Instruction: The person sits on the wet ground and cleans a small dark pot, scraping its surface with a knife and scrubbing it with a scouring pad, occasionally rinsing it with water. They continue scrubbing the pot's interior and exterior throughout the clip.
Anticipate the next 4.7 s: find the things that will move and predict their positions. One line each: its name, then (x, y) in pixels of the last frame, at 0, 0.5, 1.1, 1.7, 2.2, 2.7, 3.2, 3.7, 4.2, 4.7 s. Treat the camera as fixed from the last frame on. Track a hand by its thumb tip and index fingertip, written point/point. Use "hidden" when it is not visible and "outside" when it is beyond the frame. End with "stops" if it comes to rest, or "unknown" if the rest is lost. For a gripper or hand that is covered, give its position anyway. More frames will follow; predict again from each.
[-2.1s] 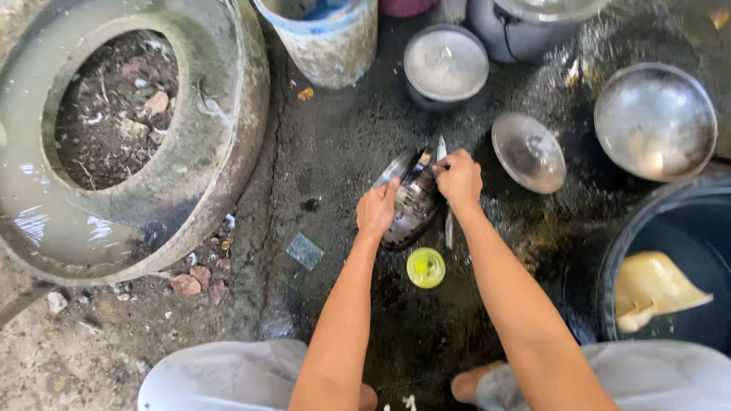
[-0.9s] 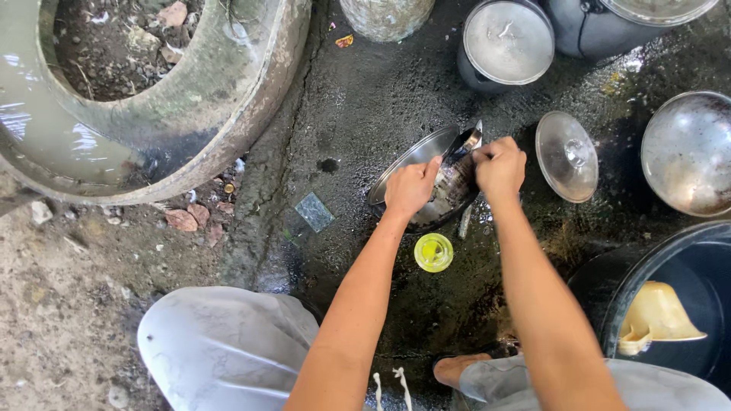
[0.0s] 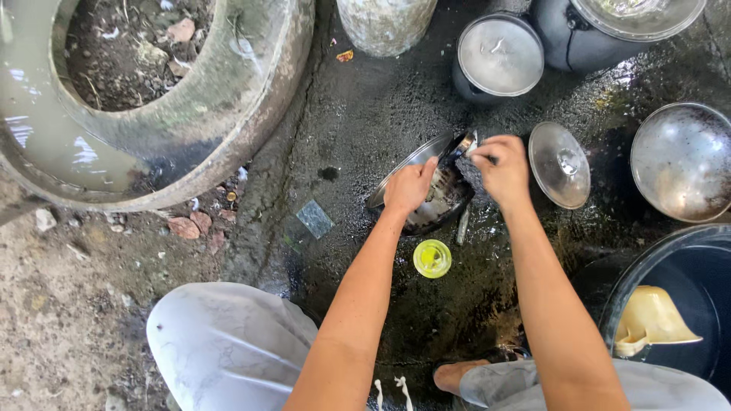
steel wool scouring pad: (472, 171) (474, 191) (459, 168) (461, 154) (470, 159) (466, 181) (453, 205) (456, 193) (465, 176) (458, 175)
left hand: (435, 160)/(427, 183) (431, 167)/(424, 189) (427, 163)/(420, 186) (424, 158)/(418, 179) (429, 172)/(424, 192) (430, 171)/(426, 193) (432, 178)/(427, 198) (432, 174)/(426, 197) (430, 174)/(425, 196) (428, 172)/(427, 191)
right hand: (476, 157)/(475, 152) (489, 169)/(495, 165) (455, 165)/(461, 166) (449, 155)/(460, 145) (457, 163)/(465, 162) (458, 179)/(460, 176) (459, 203)/(458, 185) (456, 193)/(452, 185) (455, 186)/(455, 178) (449, 182)/(457, 166)

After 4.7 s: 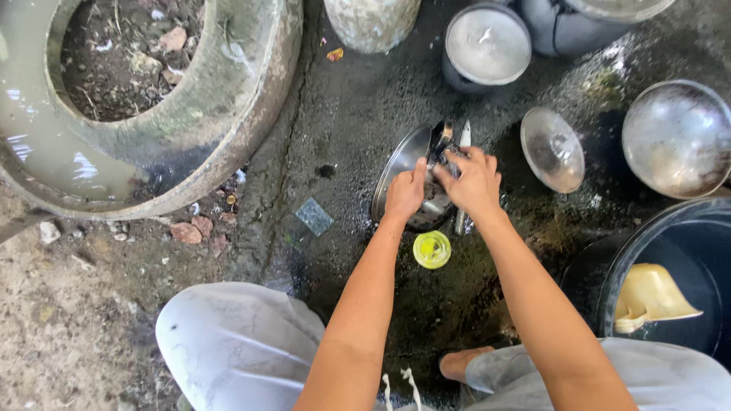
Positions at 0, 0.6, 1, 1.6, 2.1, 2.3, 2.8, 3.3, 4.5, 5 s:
small blackened metal pot: (418, 177) (421, 180) (422, 177) (424, 184) (425, 184) (425, 186) (426, 185) (427, 186) (425, 176) (426, 161)
steel wool scouring pad: (452, 162) (452, 180) (443, 181) (463, 171) (447, 191) (463, 167) (459, 182) (476, 191) (470, 179) (457, 191)
left hand: (422, 160)/(423, 180) (423, 162)/(423, 184) (424, 162)/(423, 182) (428, 175)/(426, 193) (429, 176)/(429, 194) (429, 181)/(427, 198) (429, 180)/(425, 201) (429, 180)/(423, 199) (422, 163)/(417, 186) (404, 136)/(402, 158)
right hand: (444, 169)/(451, 153) (447, 188)/(448, 168) (439, 192)/(440, 167) (448, 198)/(448, 175) (448, 202)/(444, 177) (453, 193)/(450, 176) (456, 196)/(449, 175) (459, 199)/(457, 175) (458, 181)/(451, 165) (418, 182)/(427, 167)

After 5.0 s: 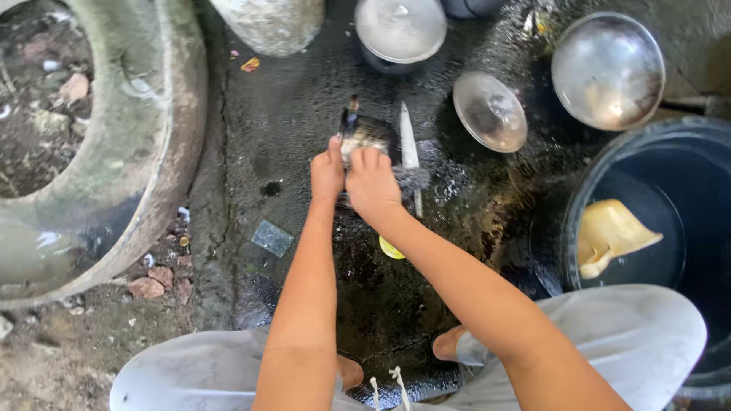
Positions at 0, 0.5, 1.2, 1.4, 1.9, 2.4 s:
small blackened metal pot: (365, 154) (366, 153) (357, 154) (354, 167) (361, 165) (363, 162)
steel wool scouring pad: (402, 179) (402, 201) (396, 192) (402, 174) (380, 140) (366, 183)
right hand: (361, 180)/(366, 162) (358, 183)/(352, 162) (355, 166)/(359, 148) (355, 157)/(357, 148) (369, 151)/(364, 139) (361, 176)/(350, 162)

